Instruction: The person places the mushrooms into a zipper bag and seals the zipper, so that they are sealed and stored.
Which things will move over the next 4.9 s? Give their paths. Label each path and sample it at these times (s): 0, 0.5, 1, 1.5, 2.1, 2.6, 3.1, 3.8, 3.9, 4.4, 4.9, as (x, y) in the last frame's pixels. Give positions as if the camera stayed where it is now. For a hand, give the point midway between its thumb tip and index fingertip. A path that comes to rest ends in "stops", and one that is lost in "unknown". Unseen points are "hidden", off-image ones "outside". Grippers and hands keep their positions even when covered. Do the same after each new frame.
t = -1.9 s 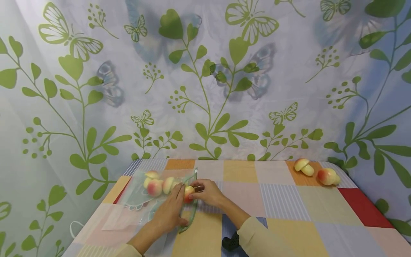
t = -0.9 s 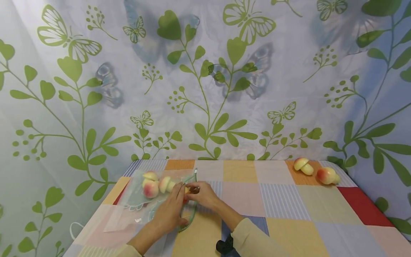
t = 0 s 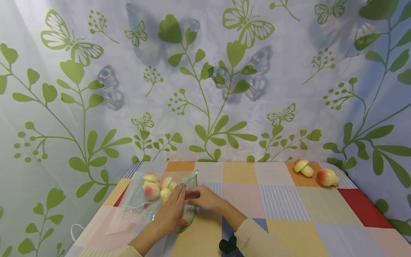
right hand: (186, 199) (202, 193) (213, 189) (223, 186) (235, 184) (249, 181) (271, 181) (300, 175) (305, 174) (327, 171) (340, 172)

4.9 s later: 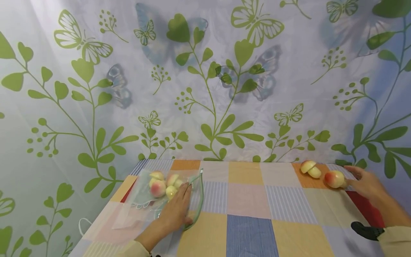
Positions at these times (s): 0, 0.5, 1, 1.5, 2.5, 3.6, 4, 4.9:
yellow and red toy mushroom: (335, 179) (334, 179) (333, 180) (335, 180) (337, 178) (303, 175) (295, 176) (274, 179)
right hand: (349, 173) (345, 179) (342, 181) (346, 182) (348, 178) (314, 177) (304, 178) (283, 180)

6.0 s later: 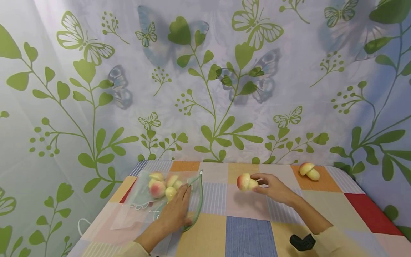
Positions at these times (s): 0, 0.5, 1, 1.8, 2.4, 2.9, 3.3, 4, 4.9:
yellow and red toy mushroom: (246, 183) (232, 184) (217, 189) (195, 200) (193, 197) (192, 196) (192, 196) hidden (173, 194)
right hand: (255, 184) (240, 186) (225, 191) (197, 200) (194, 198) (191, 198) (191, 198) (192, 195) (207, 190)

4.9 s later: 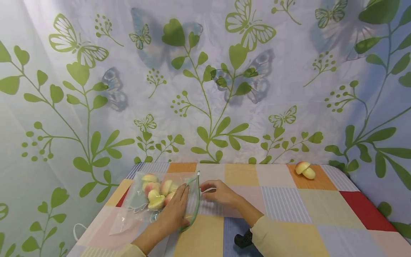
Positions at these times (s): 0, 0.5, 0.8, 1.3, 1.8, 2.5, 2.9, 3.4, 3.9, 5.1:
right hand: (204, 191) (219, 186) (230, 183) (250, 178) (267, 174) (294, 169) (313, 169) (319, 172) (314, 170) (309, 171)

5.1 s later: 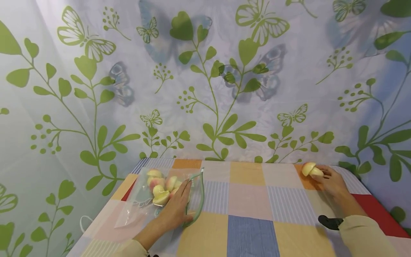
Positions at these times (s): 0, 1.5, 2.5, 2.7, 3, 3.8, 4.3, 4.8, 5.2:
yellow and red toy mushroom: (311, 170) (301, 170) (284, 173) (281, 174) (275, 175) (256, 178) (243, 179) (229, 180) (223, 181)
right hand: (318, 172) (309, 172) (293, 175) (289, 176) (283, 177) (264, 180) (250, 181) (237, 181) (230, 183)

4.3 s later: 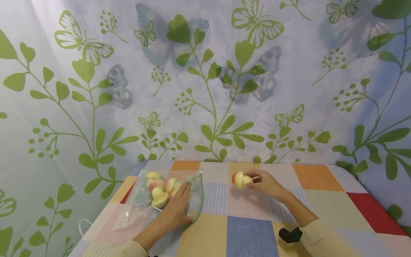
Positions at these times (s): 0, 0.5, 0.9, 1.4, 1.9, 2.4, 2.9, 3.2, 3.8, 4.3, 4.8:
yellow and red toy mushroom: (241, 180) (228, 180) (222, 181) (212, 186) (200, 190) (197, 190) (195, 191) (193, 191) (176, 192) stops
right hand: (248, 181) (235, 181) (229, 183) (218, 187) (206, 192) (201, 192) (199, 192) (194, 193) (193, 195) (206, 186) (208, 184)

